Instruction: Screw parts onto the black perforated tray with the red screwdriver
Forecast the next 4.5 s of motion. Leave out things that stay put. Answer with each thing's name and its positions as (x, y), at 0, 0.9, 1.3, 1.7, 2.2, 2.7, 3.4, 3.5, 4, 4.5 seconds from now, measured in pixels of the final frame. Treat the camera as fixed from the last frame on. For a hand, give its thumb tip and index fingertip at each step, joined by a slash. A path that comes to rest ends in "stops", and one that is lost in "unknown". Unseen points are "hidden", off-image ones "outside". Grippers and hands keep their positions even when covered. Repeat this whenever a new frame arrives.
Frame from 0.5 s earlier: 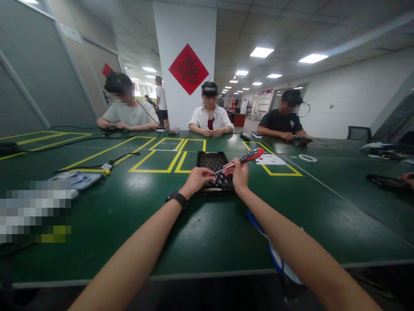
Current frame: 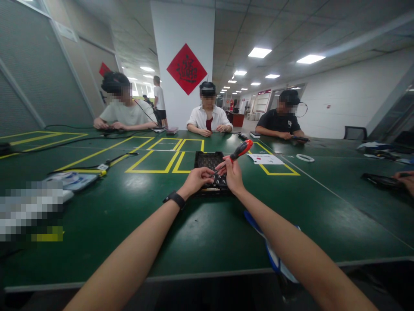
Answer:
left hand: (216, 182)/(215, 175) (215, 172)/(219, 184) (215, 172)/(219, 185) (214, 171)/(218, 184) (217, 174)/(217, 182) (222, 181)/(220, 183) stops

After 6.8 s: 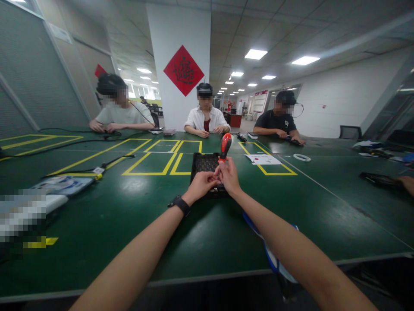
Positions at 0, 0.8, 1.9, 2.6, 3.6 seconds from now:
left hand: (220, 182)/(218, 183) (219, 182)/(218, 183) (221, 183)/(217, 181) (220, 183)/(218, 182) (209, 168)/(207, 171)
right hand: (223, 162)/(220, 160) (224, 162)/(221, 161) (222, 162)/(222, 160) (226, 161)/(221, 159) (224, 154)/(217, 153)

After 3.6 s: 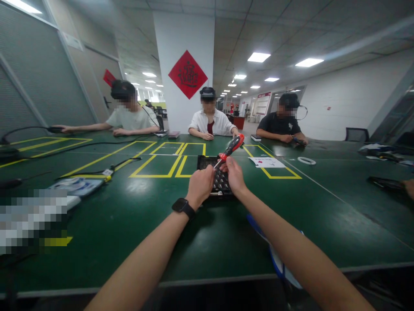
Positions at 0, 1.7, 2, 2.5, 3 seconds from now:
red and black screwdriver: (223, 157) (186, 174) (186, 174) (186, 174) hidden
black perforated tray: (215, 176) hidden (309, 192) stops
left hand: (214, 172)/(212, 174) (187, 179)/(183, 184) stops

